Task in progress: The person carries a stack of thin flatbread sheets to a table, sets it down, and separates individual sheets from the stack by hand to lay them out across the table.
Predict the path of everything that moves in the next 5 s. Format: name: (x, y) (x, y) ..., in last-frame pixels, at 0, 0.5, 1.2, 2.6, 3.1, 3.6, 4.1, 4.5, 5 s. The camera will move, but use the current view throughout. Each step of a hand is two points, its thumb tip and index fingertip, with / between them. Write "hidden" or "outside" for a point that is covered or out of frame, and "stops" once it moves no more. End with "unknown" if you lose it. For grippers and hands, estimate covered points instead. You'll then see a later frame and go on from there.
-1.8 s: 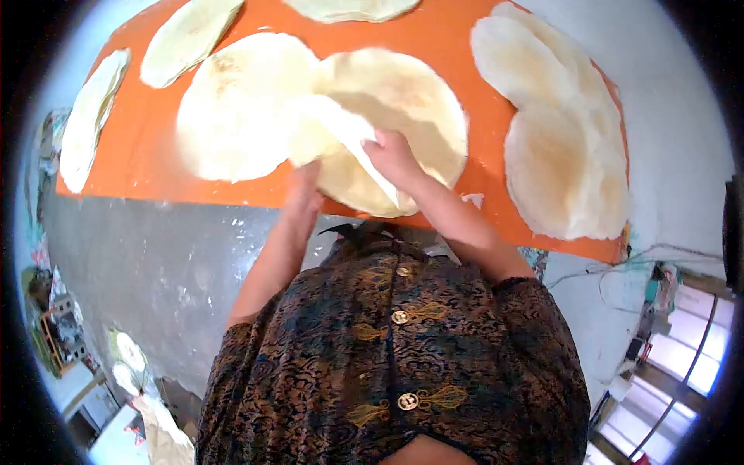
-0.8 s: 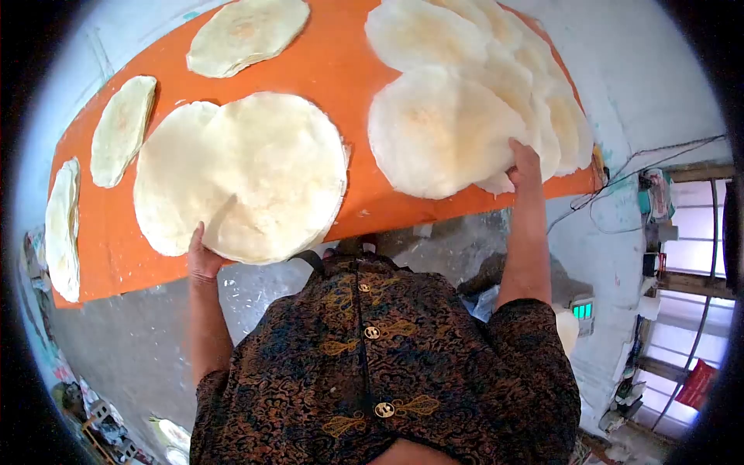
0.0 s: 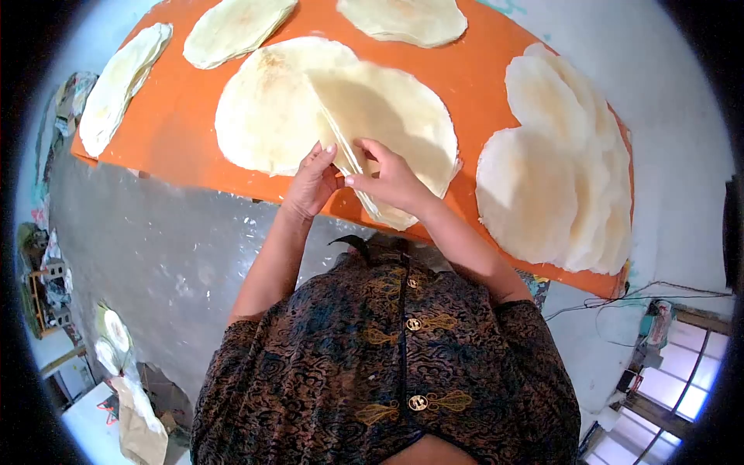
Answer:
thin stack of round flatbread sheets: (386, 139) (390, 142) (349, 145) (526, 25) (512, 51) stops
stack of pale round flatbread sheets: (402, 19) (402, 19) (402, 19) (402, 19) (402, 19) (399, 3) (326, 90) (302, 93) (294, 102)
stack of wrinkled round flatbread sheets: (274, 107) (274, 107) (274, 107) (274, 107) (295, 107) (254, 118) (215, 120) stops
thin round flatbread sheet: (389, 137) (393, 138) (518, 91) (511, 114) stops
thin round flatbread sheet: hidden hidden hidden hidden (408, 6) outside (317, 78) (291, 78) (271, 83)
left hand: (332, 143)/(346, 137) (337, 151)/(342, 142) (285, 169)/(291, 169) (284, 151)/(304, 156) (251, 158)/(257, 164) (204, 146)/(194, 146) (242, 84)/(282, 71) (216, 89)/(254, 77) (236, 105)/(247, 100)
right hand: (349, 180)/(360, 143) (361, 166)/(367, 129) (581, 117)/(575, 110) (578, 62)/(575, 66) (451, 35)/(451, 40) (416, 14)/(419, 18) (262, 109)/(248, 125) (260, 138)/(277, 99) (266, 117)/(269, 118)

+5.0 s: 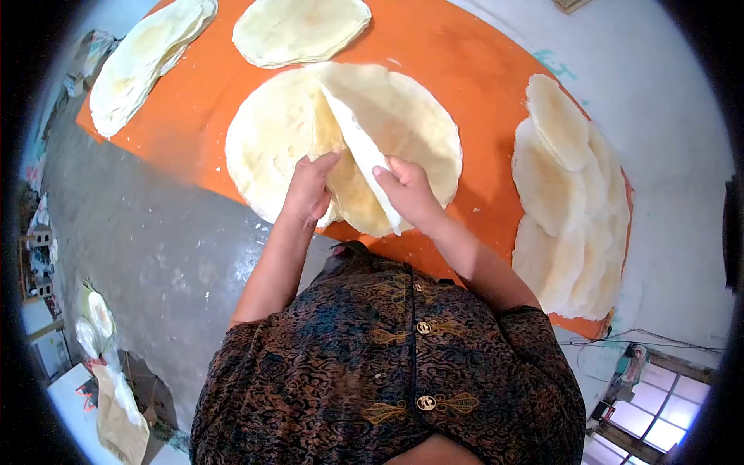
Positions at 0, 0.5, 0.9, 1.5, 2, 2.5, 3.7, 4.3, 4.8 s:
stack of pale round flatbread sheets: (384, 149) (383, 154) (368, 154) (362, 158) (398, 145) (395, 145) (371, 159) (358, 145) (361, 146)
thin round flatbread sheet: (393, 139) (406, 139) (501, 69) (539, 93) stops
thin round flatbread sheet: hidden hidden (368, 154) (362, 158) (402, 143) (405, 142) (423, 105) (506, 128) (510, 114)
left hand: (339, 147)/(345, 140) (320, 154)/(328, 147) (303, 169)/(313, 169) (297, 173)/(308, 174) (338, 147)/(353, 142) (351, 144)/(359, 140) (303, 177)/(306, 174) stops
right hand: (374, 172)/(370, 170) (389, 148)/(395, 159) (549, 32)/(542, 29) (540, 136)/(543, 134) (356, 194)/(363, 145) (381, 172)/(376, 149) (459, 83)/(450, 78) (528, 178)/(528, 178) (553, 122)/(553, 117)

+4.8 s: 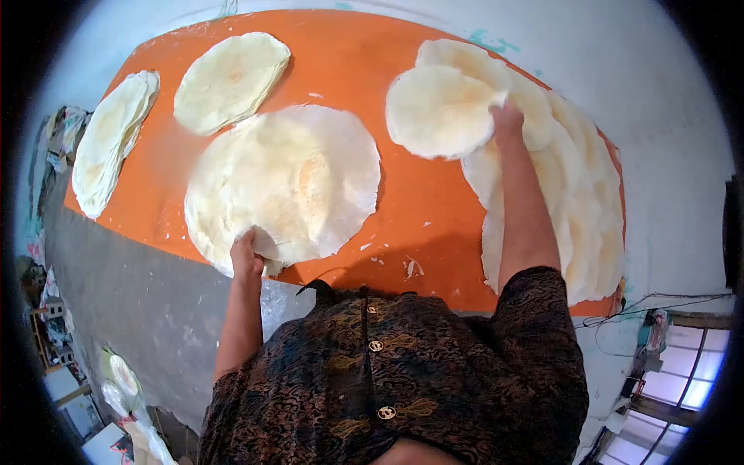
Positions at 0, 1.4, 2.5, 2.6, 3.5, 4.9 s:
stack of pale round flatbread sheets: (305, 186) (280, 200) (293, 197) (295, 193) (296, 185) (285, 191)
thin round flatbread sheet: (443, 112) (457, 85) (457, 85) (457, 85) hidden hidden
thin round flatbread sheet: (305, 186) (307, 186) (316, 176) (321, 176) (461, 93) (473, 112)
left hand: (252, 228)/(252, 225) (254, 230)/(260, 222) (256, 220)/(259, 217) (261, 214)/(263, 211) (243, 236)/(247, 235) (237, 232)/(238, 223)
right hand: (490, 106)/(490, 100) (268, 240)/(268, 220) (275, 183)/(266, 177) (280, 199)/(271, 187) (519, 93)/(515, 98) (483, 132)/(483, 132)

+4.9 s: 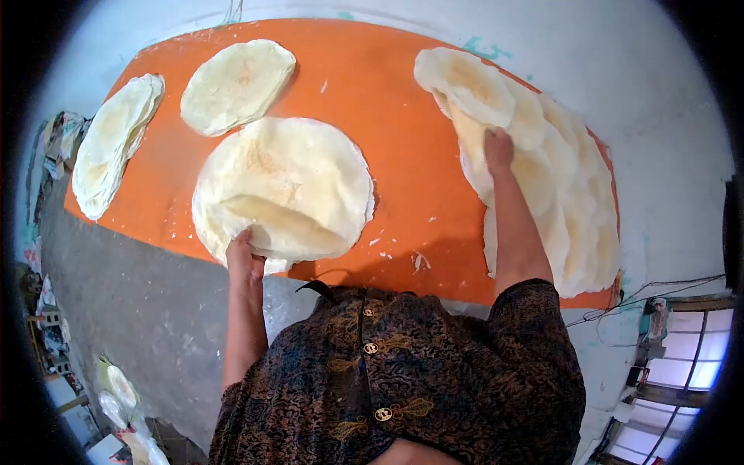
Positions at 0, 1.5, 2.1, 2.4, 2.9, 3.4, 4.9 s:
stack of pale round flatbread sheets: (296, 188) (471, 203) (456, 208) (456, 208) (456, 208) hidden hidden
stack of wrinkled round flatbread sheets: (212, 209) (268, 194) (254, 207) (256, 210) (256, 222) (253, 201) (401, 170)
thin round flatbread sheet: (471, 114) (429, 111) (429, 111) (429, 111) (429, 111) (429, 111) hidden
thin round flatbread sheet: hidden (268, 194) (255, 205) (258, 204) (261, 182) (426, 186) hidden
left hand: (248, 228)/(248, 221) (222, 245)/(229, 243) (234, 253)/(235, 238) (241, 247)/(243, 236) (229, 253)/(233, 250) (207, 246)/(212, 241) (198, 119)/(200, 125)
right hand: (481, 132)/(481, 132) (520, 257)/(536, 258) (260, 270)/(253, 234) (264, 254)/(260, 240) (267, 175)/(272, 169) (467, 231)/(464, 228) (412, 275)/(408, 281)

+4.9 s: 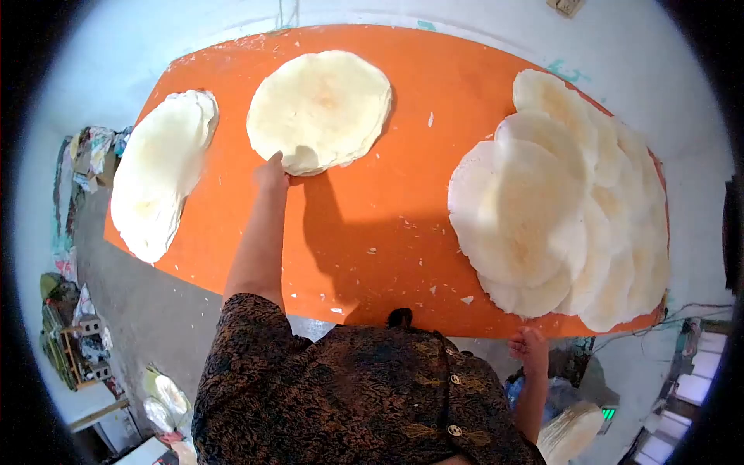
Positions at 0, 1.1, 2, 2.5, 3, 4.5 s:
stack of cream round flatbread sheets: (319, 112) (320, 204) (331, 206) (331, 207) (336, 208) (324, 217)
thin round flatbread sheet: (319, 109) (299, 207) (298, 215) (299, 216) (310, 213) (430, 269)
left hand: (277, 151)/(278, 157) (268, 242)/(279, 221) (283, 242)/(295, 226) (283, 243)/(293, 225) (296, 238)/(298, 231) (268, 241)/(282, 227)
right hand: (528, 328)/(521, 331) (285, 268)/(294, 224) (285, 239)/(293, 214) (299, 229)/(301, 220) (304, 217)/(310, 213) (301, 251)/(312, 203)

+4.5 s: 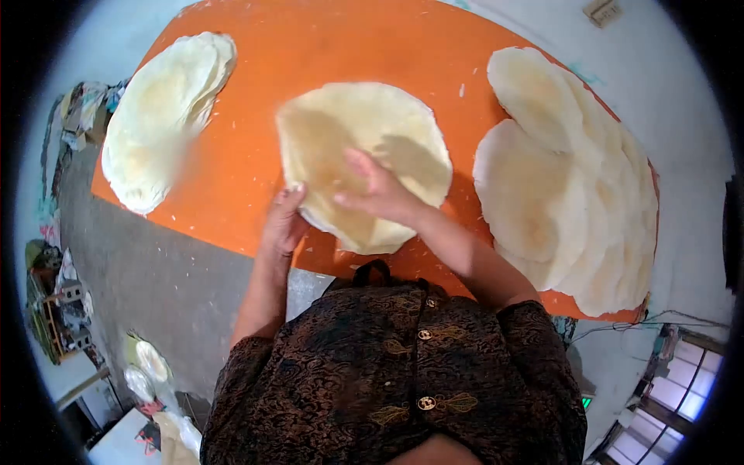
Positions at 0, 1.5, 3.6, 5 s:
stack of cream round flatbread sheets: (364, 165) (323, 148) (556, 209) hidden
thin round flatbread sheet: (364, 165) (518, 108) (533, 152) hidden
left hand: (302, 183)/(314, 172) (260, 187)/(266, 186) (370, 291)/(373, 288) (123, 264)/(130, 262)
right hand: (340, 197)/(352, 149) (548, 165)/(548, 167) (553, 276)/(560, 274) (177, 145)/(184, 146)

